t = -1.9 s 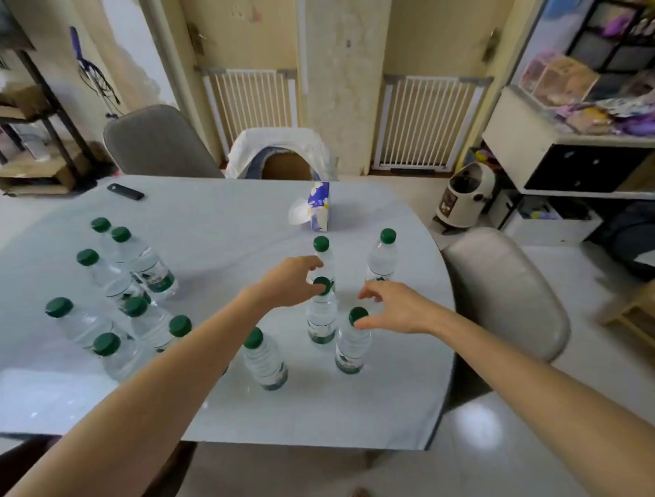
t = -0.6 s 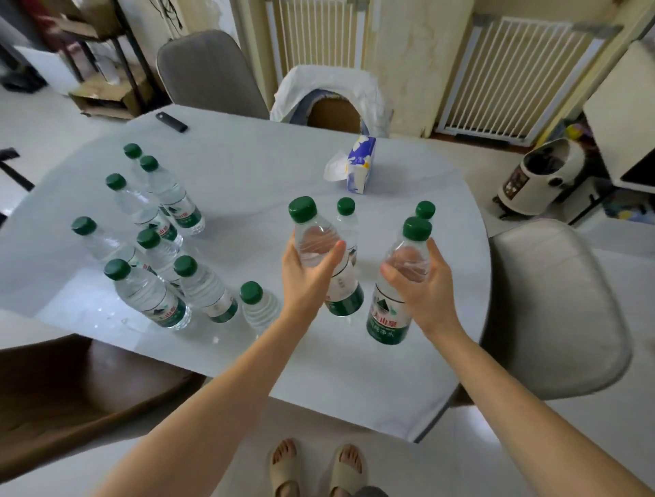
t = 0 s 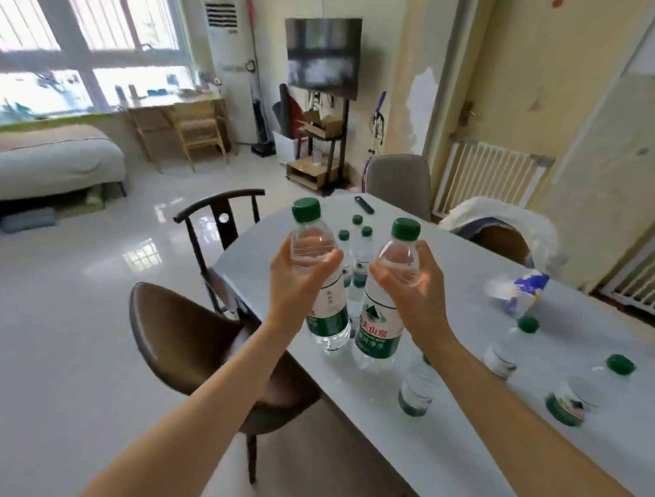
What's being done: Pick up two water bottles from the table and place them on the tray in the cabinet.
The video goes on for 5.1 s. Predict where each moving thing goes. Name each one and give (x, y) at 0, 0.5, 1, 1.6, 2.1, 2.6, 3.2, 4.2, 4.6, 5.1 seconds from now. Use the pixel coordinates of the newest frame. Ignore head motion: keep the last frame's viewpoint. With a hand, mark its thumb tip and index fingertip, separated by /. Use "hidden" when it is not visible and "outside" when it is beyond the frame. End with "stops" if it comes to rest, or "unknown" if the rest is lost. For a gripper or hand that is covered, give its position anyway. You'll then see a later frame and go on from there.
green-capped water bottle: (320, 279) outside outside outside outside outside outside outside outside outside
green-capped water bottle: (388, 295) (10, 340) outside outside outside outside outside outside outside outside
left hand: (343, 254)/(329, 239) outside outside outside outside outside outside outside outside outside
right hand: (370, 263)/(386, 253) outside/(27, 282) outside outside outside outside outside outside outside outside

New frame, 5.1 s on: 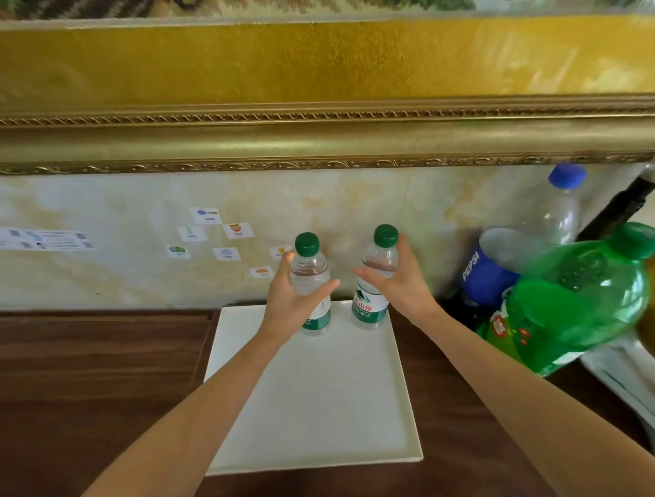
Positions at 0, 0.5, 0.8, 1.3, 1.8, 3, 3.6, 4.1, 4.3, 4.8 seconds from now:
green-capped water bottle: (311, 286) (318, 282) (334, 280) (335, 282) (337, 282) hidden hidden hidden hidden hidden
left hand: (339, 282)/(316, 253) (333, 330)/(316, 297) (347, 327)/(330, 296) (346, 327)/(330, 290) (266, 364)/(267, 355) unknown
right hand: (352, 269)/(372, 242) (356, 327)/(374, 298) (359, 330)/(375, 297) (360, 329)/(375, 297) (362, 347)/(363, 333) unknown

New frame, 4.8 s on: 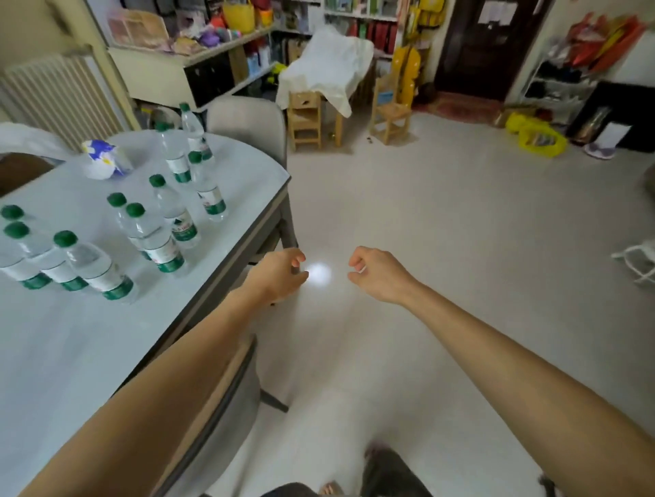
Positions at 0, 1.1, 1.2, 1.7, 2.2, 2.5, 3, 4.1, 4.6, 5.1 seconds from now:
green-capped water bottle: (174, 213) (174, 213) (174, 213) (180, 201) (220, 213) (272, 248) (403, 343) hidden hidden hidden
green-capped water bottle: (207, 188) (207, 188) (205, 187) (193, 183) (220, 184) (260, 215) (358, 300) hidden hidden hidden
left hand: (306, 271)/(303, 259) (183, 189)/(148, 192) (184, 192)/(151, 194) (185, 175)/(165, 192) (197, 184)/(189, 194) (247, 217)/(242, 235) (390, 317)/(377, 348) unknown
right hand: (350, 273)/(351, 265) (198, 180)/(195, 166) (198, 183)/(193, 173) (182, 176)/(180, 172) (196, 169)/(191, 180) (245, 210)/(235, 218) (368, 313)/(353, 325) unknown

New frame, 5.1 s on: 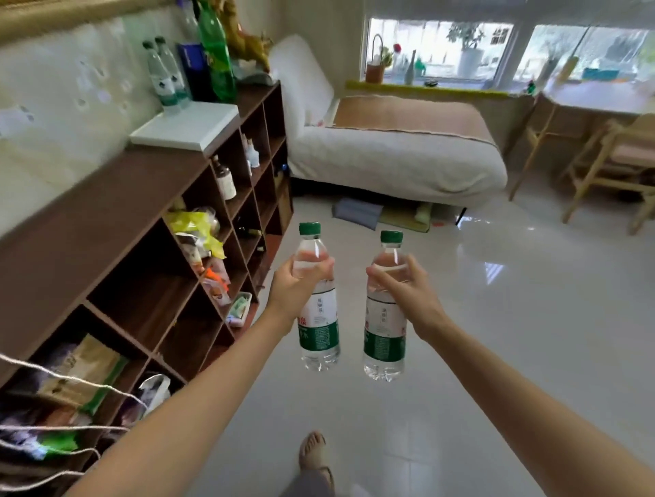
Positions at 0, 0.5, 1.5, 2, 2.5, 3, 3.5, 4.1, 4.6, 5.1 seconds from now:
green-capped water bottle: (315, 299) (308, 155) (198, 69) (183, 65) (182, 70) (180, 80) (179, 80) (178, 77) (178, 78) (179, 73)
green-capped water bottle: (386, 308) (350, 150) (225, 53) (196, 51) (196, 57) (191, 72) (191, 70) stops
left hand: (331, 262)/(326, 261) (317, 133)/(313, 135) (196, 52)/(189, 54) (181, 58)/(165, 63) (191, 75)/(171, 74) (199, 101)/(182, 95) (198, 101)/(182, 101) (196, 99)/(180, 96) (196, 100)/(178, 99) (193, 97)/(173, 98)
right hand: (368, 268)/(375, 260) (340, 132)/(345, 131) (210, 49)/(211, 47) (184, 55)/(180, 51) (190, 68)/(181, 60) (201, 97)/(195, 89) stops

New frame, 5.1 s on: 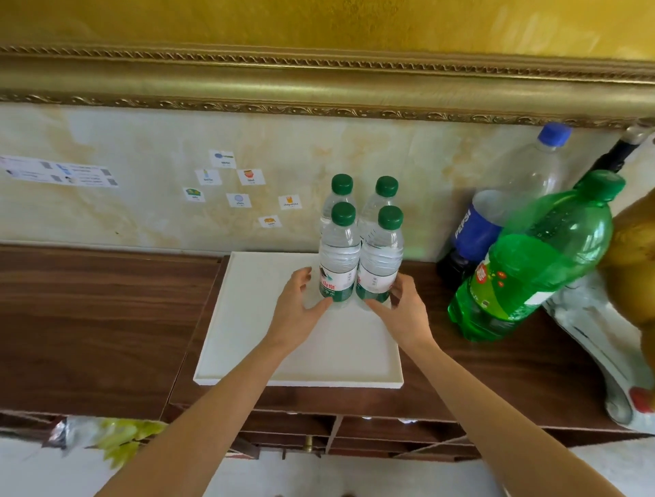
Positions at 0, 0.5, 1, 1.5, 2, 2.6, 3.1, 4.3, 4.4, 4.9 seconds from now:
left hand: (332, 297)/(311, 268) (79, 392)/(84, 377) outside unknown
right hand: (366, 298)/(388, 275) (140, 388)/(148, 374) outside unknown

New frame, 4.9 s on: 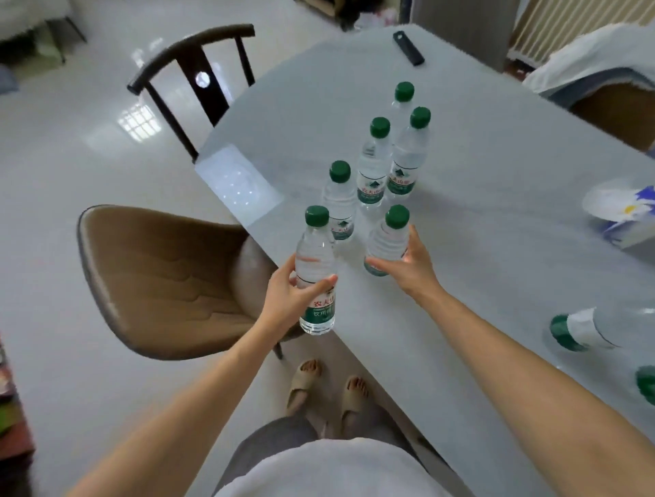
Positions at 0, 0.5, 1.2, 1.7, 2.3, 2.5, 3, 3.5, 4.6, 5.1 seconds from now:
green-capped water bottle: (316, 273) (179, 293) outside outside outside outside outside outside outside outside
green-capped water bottle: (387, 243) (272, 252) outside outside outside outside outside outside outside outside
left hand: (334, 280)/(322, 258) (180, 276)/(174, 268) outside outside outside outside outside outside outside outside
right hand: (366, 262)/(389, 234) (245, 255)/(256, 237) outside outside outside outside outside outside outside outside

